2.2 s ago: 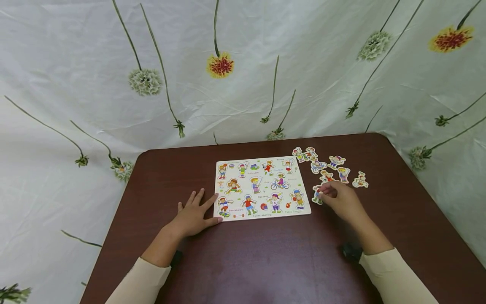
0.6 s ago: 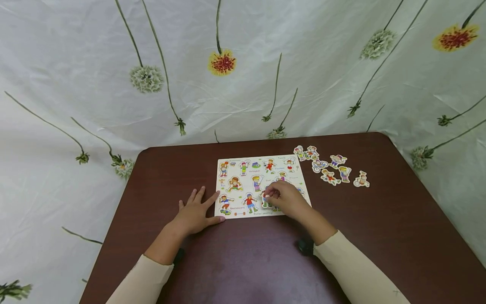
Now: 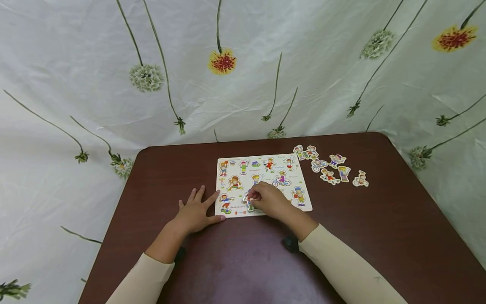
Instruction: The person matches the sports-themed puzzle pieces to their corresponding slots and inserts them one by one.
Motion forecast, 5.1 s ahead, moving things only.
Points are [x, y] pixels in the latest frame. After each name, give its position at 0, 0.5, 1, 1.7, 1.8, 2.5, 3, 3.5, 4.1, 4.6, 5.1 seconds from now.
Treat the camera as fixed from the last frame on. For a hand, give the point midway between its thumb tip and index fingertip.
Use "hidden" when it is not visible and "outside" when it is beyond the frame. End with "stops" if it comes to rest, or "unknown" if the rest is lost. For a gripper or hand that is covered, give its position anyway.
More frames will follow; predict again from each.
right hand: [241, 201] [239, 203] [240, 202] [240, 202] [240, 202] [240, 199] [253, 187] [275, 178] [297, 169] [310, 166] [314, 171]

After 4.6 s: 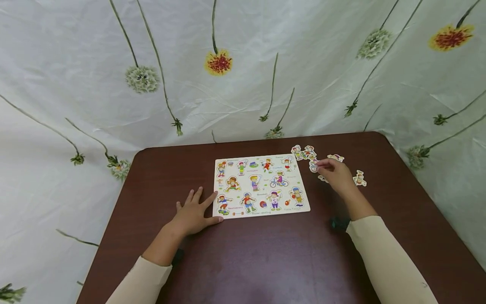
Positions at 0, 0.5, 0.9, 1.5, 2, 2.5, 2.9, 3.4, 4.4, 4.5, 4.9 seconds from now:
soccer player puzzle piece: [325, 177] [325, 177] [326, 176] [326, 176] [319, 175] [301, 172] [288, 168] [276, 165] [267, 165] stops
right hand: [307, 166] [312, 171] [316, 175] [315, 175] [308, 173] [292, 171] [279, 169] [266, 165] [258, 164] stops

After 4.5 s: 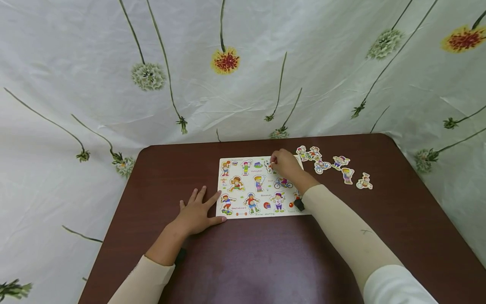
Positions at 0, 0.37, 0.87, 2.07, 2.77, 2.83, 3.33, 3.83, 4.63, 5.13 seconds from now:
right hand: [262, 164] [262, 164] [262, 164] [276, 159] [298, 160] [300, 160] [319, 161] [333, 162] [336, 173] [336, 174]

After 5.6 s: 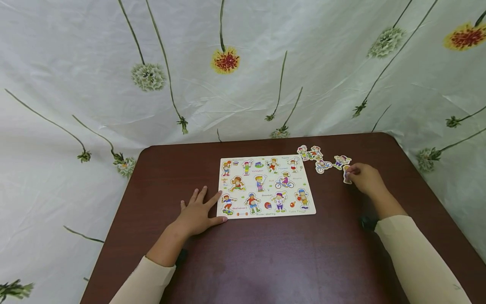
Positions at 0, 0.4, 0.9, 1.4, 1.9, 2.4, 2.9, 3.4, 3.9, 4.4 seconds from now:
badminton player puzzle piece: [348, 174] [345, 174] [337, 174] [324, 174] [307, 174] [288, 177] [272, 179] [261, 182] stops
right hand: [337, 174] [335, 173] [327, 173] [314, 173] [297, 174] [277, 177] [261, 180] [251, 183] stops

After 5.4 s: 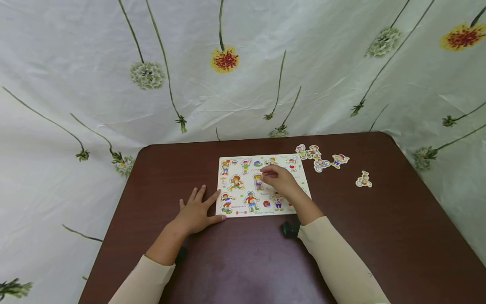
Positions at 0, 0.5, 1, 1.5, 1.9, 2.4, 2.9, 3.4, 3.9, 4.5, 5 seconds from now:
child in red shorts puzzle piece: [364, 179] [364, 179] [364, 179] [364, 179] [364, 179] [364, 179] [364, 179] [364, 179] [364, 179] [356, 176] [347, 175]
right hand: [251, 175] [265, 173] [287, 170] [313, 167] [330, 167] [347, 169] [358, 172] [353, 178] [353, 179] [347, 178] [336, 175]

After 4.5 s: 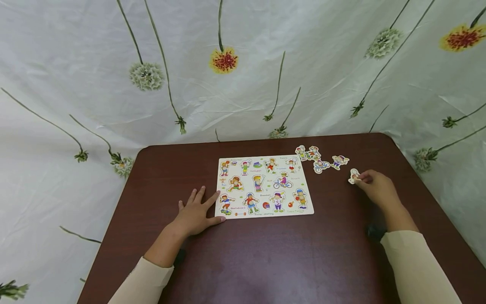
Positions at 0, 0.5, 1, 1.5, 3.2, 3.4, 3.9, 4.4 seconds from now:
child in red shorts puzzle piece: [355, 177] [347, 177] [332, 173] [316, 168] [293, 165] stops
right hand: [347, 180] [336, 176] [319, 173] [304, 166] [281, 164] stops

